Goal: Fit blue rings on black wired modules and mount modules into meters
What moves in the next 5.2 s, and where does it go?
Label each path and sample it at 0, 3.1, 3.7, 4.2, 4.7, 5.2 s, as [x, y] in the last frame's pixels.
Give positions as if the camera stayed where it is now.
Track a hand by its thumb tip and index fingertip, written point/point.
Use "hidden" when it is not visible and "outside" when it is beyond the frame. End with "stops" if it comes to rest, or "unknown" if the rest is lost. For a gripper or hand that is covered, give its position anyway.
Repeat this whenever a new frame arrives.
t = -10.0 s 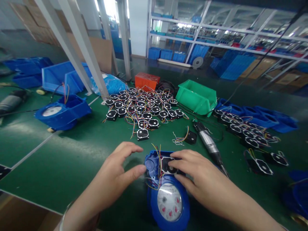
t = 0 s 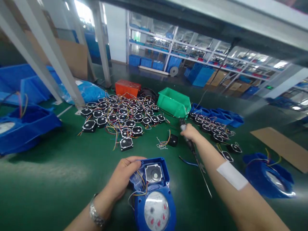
blue water meter: [154, 198] [256, 174] stops
blue water meter: [24, 130] hidden [173, 197] [174, 194] [177, 188] [169, 182]
electric screwdriver: [190, 141] [185, 137] stops
blue-handled pliers: [194, 164] [194, 164] [197, 166] [199, 180] [213, 167] [171, 161]

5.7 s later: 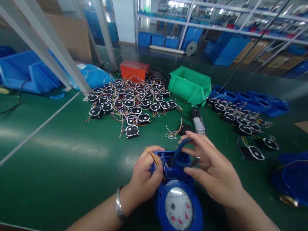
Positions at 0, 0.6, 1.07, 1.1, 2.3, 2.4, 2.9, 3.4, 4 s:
blue water meter: [176, 191] [176, 190] [176, 190] [176, 190] [178, 191] [177, 191] [176, 189] [178, 203] [178, 203]
blue-handled pliers: [180, 158] [179, 156] [179, 156] [179, 156] [242, 159] [249, 159] stops
black wired module: [144, 118] [144, 118] [144, 118] [144, 118] [144, 118] [144, 118] [148, 117] [175, 126] [185, 159]
left hand: [160, 164]/[162, 169] [160, 163]/[162, 168] [159, 164]/[162, 168] [159, 164]/[161, 168] [160, 164]/[162, 168] [160, 164]/[163, 167] [149, 160]/[152, 159] [144, 132]/[148, 123] [171, 166]/[158, 149]
right hand: [186, 164]/[187, 133] [187, 164]/[186, 132] [187, 164]/[187, 132] [187, 164]/[186, 132] [200, 134]/[199, 121] [175, 127]/[170, 118] [149, 120]/[150, 115] [177, 139]/[175, 123] [192, 170]/[183, 158]

